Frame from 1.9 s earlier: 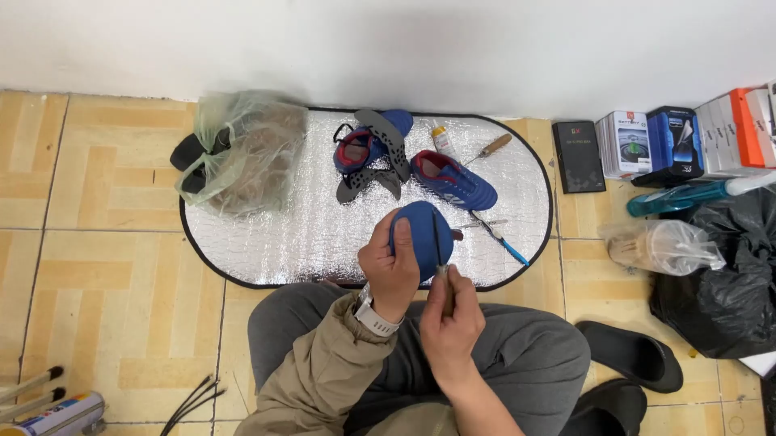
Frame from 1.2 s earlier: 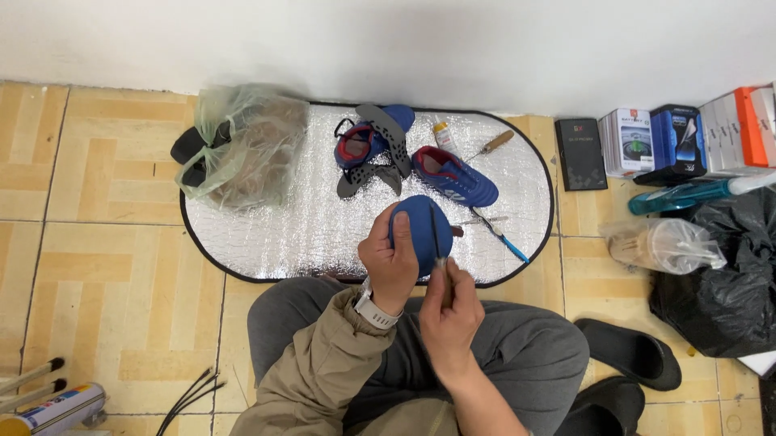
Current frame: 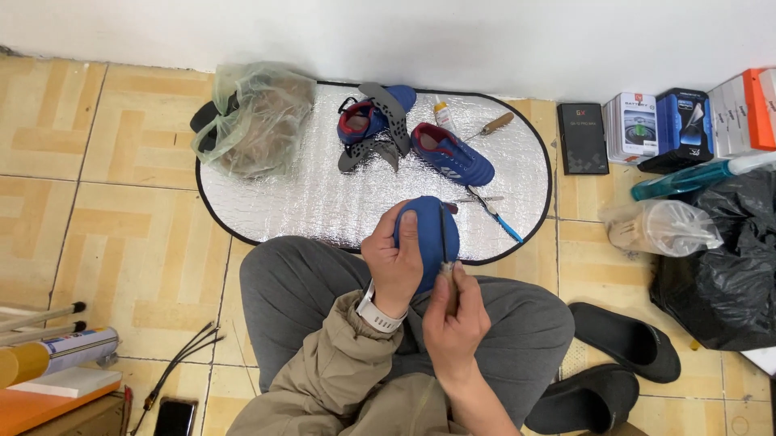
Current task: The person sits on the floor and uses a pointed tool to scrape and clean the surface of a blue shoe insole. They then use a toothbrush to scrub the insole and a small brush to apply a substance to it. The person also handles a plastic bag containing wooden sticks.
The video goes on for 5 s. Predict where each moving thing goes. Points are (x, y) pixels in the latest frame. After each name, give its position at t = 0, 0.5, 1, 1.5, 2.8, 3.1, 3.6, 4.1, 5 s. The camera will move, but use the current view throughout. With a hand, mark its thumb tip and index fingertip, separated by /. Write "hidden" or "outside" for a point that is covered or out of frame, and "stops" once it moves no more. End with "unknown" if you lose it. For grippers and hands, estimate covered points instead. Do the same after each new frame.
blue shoe insole: (429, 240) (426, 243) (434, 246) (436, 262) (430, 264) (433, 271) (428, 267) (434, 275) (410, 236)
pointed scraping tool with wooden handle: (446, 268) (485, 266) (490, 270) (483, 260) (487, 249) (490, 249) (492, 248) (489, 250) (506, 263)
left hand: (412, 216)/(414, 204) (411, 217)/(414, 207) (421, 222)/(424, 209) (444, 238)/(442, 225) (445, 232)/(440, 233) (452, 241)/(447, 240) (445, 235)/(440, 235) (452, 242)/(447, 241) (404, 209)/(400, 199)
right hand: (443, 280)/(455, 268) (483, 279)/(493, 261) (488, 282)/(496, 263) (487, 274)/(489, 253) (495, 256)/(488, 247) (501, 256)/(491, 251) (502, 252)/(491, 249) (498, 255)/(487, 250) (508, 278)/(512, 259)

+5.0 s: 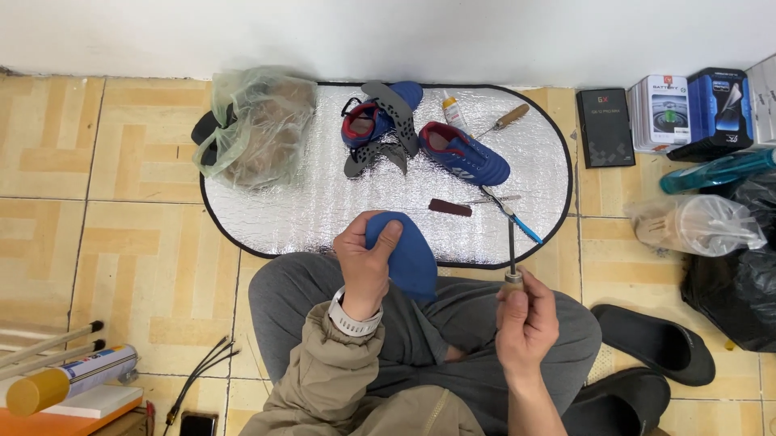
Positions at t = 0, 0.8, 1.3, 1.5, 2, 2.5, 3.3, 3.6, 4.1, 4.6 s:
pointed scraping tool with wooden handle: (513, 279) (461, 283) (469, 289) (468, 291) (473, 294) (475, 297) stops
left hand: (398, 227)/(395, 217) (403, 232)/(399, 221) (408, 236)/(402, 227) (406, 237)/(401, 228) (410, 238)/(402, 229) (411, 239)/(402, 231) (415, 240)/(407, 233) (418, 241)/(410, 233) (414, 243)/(405, 235) (416, 247)/(407, 239)
right hand: (515, 296)/(520, 273) (463, 294)/(467, 273) (470, 302)/(476, 280) (472, 305)/(475, 281) (477, 308)/(479, 284) (480, 312)/(482, 285) stops

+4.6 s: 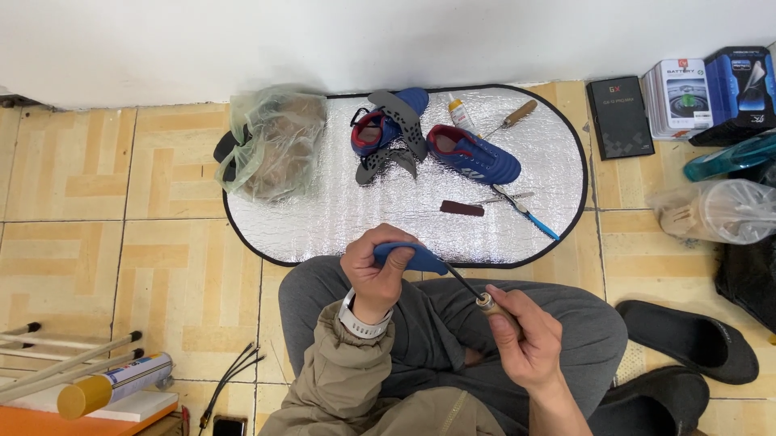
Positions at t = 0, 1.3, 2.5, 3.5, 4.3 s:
blue shoe insole: (416, 258) (422, 261) (435, 290) (420, 276) (424, 277)
pointed scraping tool with wooden handle: (485, 302) (495, 297) (472, 290) hidden hidden
left hand: (417, 248)/(409, 241) (428, 255)/(425, 250) (441, 291)/(437, 271) (439, 290)/(437, 277) (449, 287)/(447, 275)
right hand: (490, 316)/(489, 289) (502, 311)/(498, 285) (467, 298)/(456, 264) (485, 311)/(458, 272) (487, 317)/(460, 265)

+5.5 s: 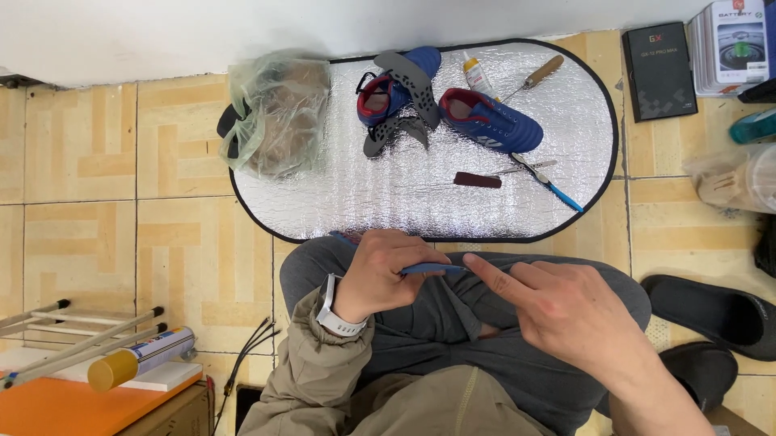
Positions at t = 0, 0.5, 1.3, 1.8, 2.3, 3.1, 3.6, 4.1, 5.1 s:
blue shoe insole: (429, 269) (430, 270) (435, 272) (435, 267) (442, 274) (449, 275) (385, 243) (409, 261) (425, 272)
pointed scraping tool with wooden handle: (467, 269) (465, 269) (470, 271) hidden hidden (568, 294) (588, 294) (554, 293) (556, 301)
left hand: (427, 275)/(443, 264) (430, 275)/(441, 268) (434, 276)/(441, 270) (441, 274)/(445, 264) (443, 271)/(446, 264) (452, 264)/(451, 260) (360, 213)/(365, 210) (394, 264)/(400, 249) (428, 280)/(422, 270)
right hand: (527, 308)/(470, 250) (523, 306)/(468, 250) (517, 303)/(466, 256) (511, 297)/(468, 250) (500, 314)/(476, 252) (487, 275)/(476, 244) (532, 284)/(507, 252) (492, 279)/(471, 260) (481, 285)/(460, 267)

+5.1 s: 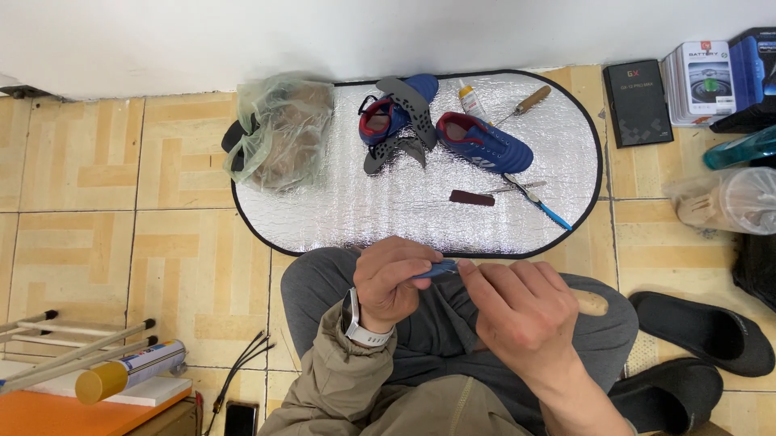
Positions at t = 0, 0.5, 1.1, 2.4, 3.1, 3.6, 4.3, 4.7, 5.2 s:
blue shoe insole: (432, 269) (410, 266) (414, 259) (439, 253) (367, 190) (339, 189) (335, 194) (335, 195) (345, 196)
pointed scraping tool with wooden handle: (552, 294) (565, 293) (521, 291) (502, 287) (491, 342) (372, 212) (383, 254) (381, 255) (380, 246)
left hand: (435, 276)/(428, 268) (394, 268)/(403, 258) (373, 217)/(391, 225) (433, 244)/(430, 210) (309, 160)/(377, 135) (277, 169)/(355, 124) (282, 171)/(362, 137) (283, 175)/(358, 137) (293, 176)/(370, 141)
right hand: (483, 282)/(463, 264) (497, 290)/(475, 257) (474, 267)/(462, 258) (527, 240)/(505, 231) (485, 361)/(486, 326) (373, 228)/(378, 204) (390, 262)/(384, 243) (385, 264)/(383, 246) (385, 252)/(382, 233)

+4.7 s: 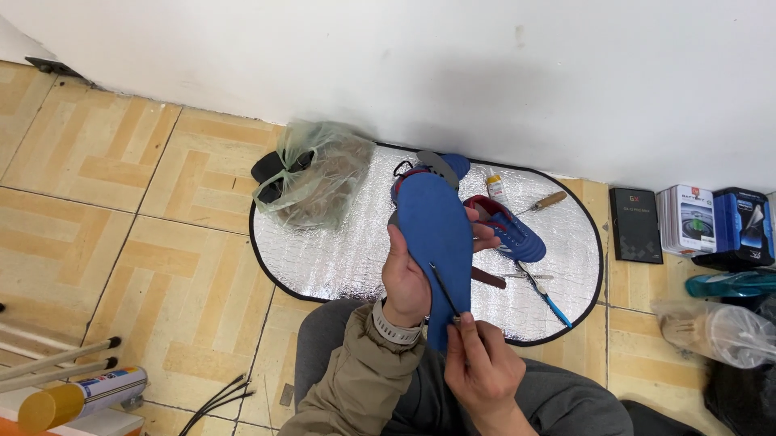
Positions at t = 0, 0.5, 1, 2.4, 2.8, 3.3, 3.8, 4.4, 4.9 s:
blue shoe insole: (438, 254) (447, 258) (460, 265) (452, 274) (459, 276) (475, 279) (458, 279) (459, 291) (466, 297)
pointed scraping tool with wooden handle: (457, 319) (462, 310) (471, 293) (481, 295) (488, 299) (505, 288) (516, 298) (515, 287) (528, 290)
left hand: (391, 224)/(473, 209) (399, 227)/(480, 214) (415, 239)/(488, 220) (411, 245)/(474, 221) (418, 246)/(480, 226) (434, 253)/(501, 243) (412, 237)/(475, 220) (423, 239)/(481, 237) (432, 243)/(493, 254)
right hand: (456, 327)/(464, 311) (462, 316)/(472, 299) (469, 299)/(480, 285) (482, 304)/(490, 292) (490, 307)/(498, 296) (504, 292)/(514, 281) (518, 308)/(526, 291) (519, 299)/(519, 279) (534, 304)/(532, 283)

